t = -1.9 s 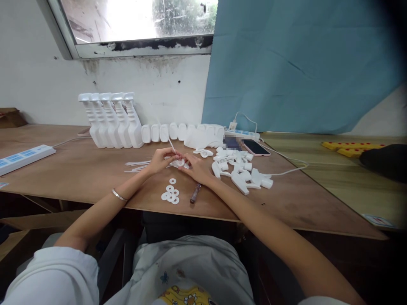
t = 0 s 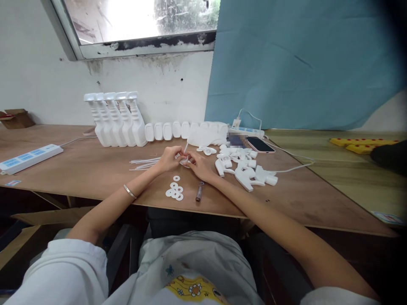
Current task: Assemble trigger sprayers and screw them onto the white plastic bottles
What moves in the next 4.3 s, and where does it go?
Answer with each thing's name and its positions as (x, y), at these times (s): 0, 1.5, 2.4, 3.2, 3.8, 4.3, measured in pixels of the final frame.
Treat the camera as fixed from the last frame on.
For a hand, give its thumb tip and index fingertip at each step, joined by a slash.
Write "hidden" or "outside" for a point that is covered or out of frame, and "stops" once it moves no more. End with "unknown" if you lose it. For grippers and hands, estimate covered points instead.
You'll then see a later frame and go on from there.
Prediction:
white plastic bottle: (149, 131) (150, 130) (129, 120) (121, 137) (127, 138) (157, 141)
white trigger sprayer head: (184, 161) (192, 152) hidden (205, 149) (206, 147) (196, 151)
thin white dip tube: (186, 147) hidden hidden (184, 142) (182, 138) hidden
left hand: (185, 156)/(183, 157) (153, 140)/(153, 122) (102, 119)/(114, 120) (94, 138)/(107, 138) (102, 136)/(115, 136) (132, 130)/(140, 133)
right hand: (185, 162)/(183, 155) (192, 153)/(195, 150) unknown

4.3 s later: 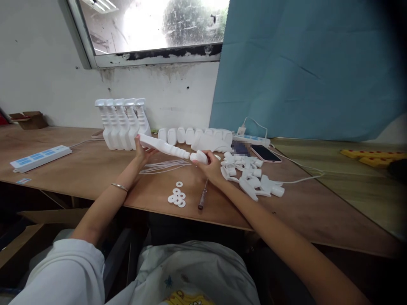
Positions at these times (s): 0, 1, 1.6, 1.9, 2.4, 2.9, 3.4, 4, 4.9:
white plastic bottle: (162, 147) (175, 148) (178, 145) (176, 145) (177, 140) (178, 144) (174, 151) (172, 148) (175, 152)
white trigger sprayer head: (200, 158) (214, 154) (215, 154) (214, 155) (216, 154) (215, 155) (211, 156) (210, 157) (218, 152)
left hand: (138, 135)/(145, 138) (154, 140)/(159, 141) (156, 143)/(156, 142) (153, 138)/(154, 140) (153, 139)/(155, 140) (163, 151)/(158, 141) (149, 136)/(161, 142) (155, 146)/(159, 139) (161, 145)/(163, 144)
right hand: (195, 161)/(199, 156) (207, 149)/(208, 151) (209, 149)/(209, 152) (208, 150)/(208, 154) (209, 150)/(209, 151) (209, 150)/(208, 154) (202, 155)/(203, 155) (203, 153)/(203, 154) (212, 146)/(210, 145)

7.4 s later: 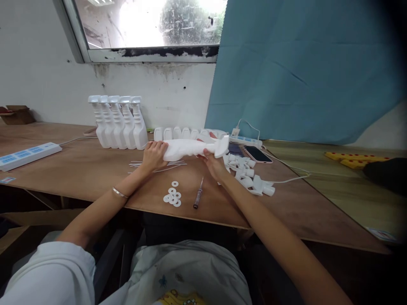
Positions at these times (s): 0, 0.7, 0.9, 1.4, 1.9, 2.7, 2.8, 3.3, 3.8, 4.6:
white plastic bottle: (180, 149) (145, 137) (142, 138) (144, 135) (148, 131) stops
white plastic bottle: (158, 134) (158, 134) (158, 134) (158, 134) (158, 134) (162, 134) (162, 134) (151, 148) (144, 151) (173, 150)
white trigger sprayer head: (221, 147) (141, 101) (134, 102) (138, 102) (144, 100) stops
left hand: (167, 156)/(167, 147) (147, 145)/(137, 140) (147, 146)/(134, 133) (147, 146)/(140, 132) (150, 142)/(144, 129) (163, 143)/(161, 127) (163, 143)/(161, 126) (141, 162)/(136, 139) (128, 162)/(124, 141) (155, 154)/(158, 139)
right hand: (204, 149)/(208, 135) (187, 165)/(190, 147) (188, 165)/(190, 148) (188, 164)/(190, 150) (188, 165)/(190, 152) (187, 165)/(189, 153) (187, 165)/(190, 153) (186, 165)/(188, 153) (186, 166)/(188, 154) (206, 164)/(205, 153)

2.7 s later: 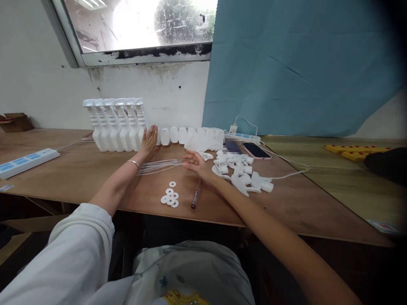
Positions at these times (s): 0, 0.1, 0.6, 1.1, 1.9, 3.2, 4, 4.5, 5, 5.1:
white plastic bottle: (156, 136) (155, 136) (143, 150) (139, 153) (169, 150) (168, 151) (162, 151) stops
white trigger sprayer head: (207, 156) (207, 156) (207, 156) (207, 156) (201, 154) (202, 151) (180, 170) stops
white ring washer: (172, 184) (172, 184) (172, 184) (172, 184) (172, 184) (172, 184) (182, 166) stops
left hand: (160, 144)/(156, 128) (159, 144)/(157, 127) (138, 164)/(132, 142) (125, 165)/(120, 144) (152, 155)/(154, 140) (158, 149)/(153, 134) (182, 170)/(178, 170) (184, 167)/(180, 165) stops
right hand: (183, 165)/(186, 153) (184, 165)/(186, 153) (183, 165)/(185, 153) (182, 166)/(184, 154) (203, 163)/(202, 152) (200, 155)/(203, 148) (181, 174)/(182, 167) (181, 171)/(183, 163) (183, 170)/(186, 168) (183, 170)/(186, 169)

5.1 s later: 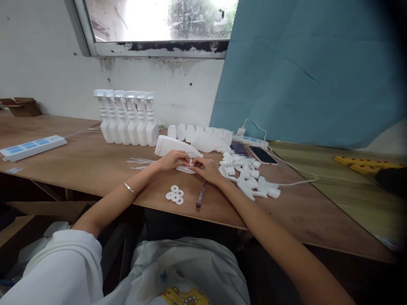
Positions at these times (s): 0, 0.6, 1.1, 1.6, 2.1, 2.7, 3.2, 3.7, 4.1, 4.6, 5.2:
thin white dip tube: hidden hidden hidden hidden hidden hidden (158, 155) (178, 111) (175, 110) (185, 117) (190, 145)
left hand: (190, 165)/(188, 166) (190, 166)/(188, 166) (193, 169)/(190, 165) (194, 169)/(193, 165) (177, 170)/(173, 164) (166, 167)/(166, 168) (174, 142)/(172, 142) (181, 114)/(179, 116) (178, 117)/(176, 118) (187, 124)/(185, 124) (190, 161)/(188, 156)

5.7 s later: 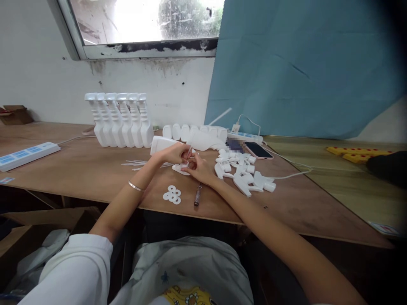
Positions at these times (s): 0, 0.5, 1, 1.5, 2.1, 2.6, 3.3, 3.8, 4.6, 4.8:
white plastic bottle: (165, 145) (165, 145) (165, 145) (171, 149) (152, 129) (143, 125) (150, 133) (154, 139) (170, 143) (170, 143)
white trigger sprayer head: (181, 168) (180, 166) (180, 167) (206, 148) (236, 139) (232, 141) (234, 141) (246, 138) (215, 151) (214, 153)
thin white dip tube: (209, 125) (204, 124) (207, 125) (209, 125) (212, 125) (209, 129) (209, 132) (209, 136) hidden hidden
left hand: (184, 162)/(185, 159) (187, 162)/(184, 161) (188, 163)/(185, 162) (167, 147)/(164, 132) (133, 124)/(133, 128) (124, 124)/(125, 128) unknown
right hand: (183, 169)/(188, 160) (182, 169)/(188, 158) (182, 169)/(187, 162) (201, 150)/(207, 142) (232, 136)/(238, 135) (225, 139)/(236, 134) (226, 139)/(239, 133) (237, 136)/(249, 132) (203, 155)/(200, 150) (202, 156)/(199, 151)

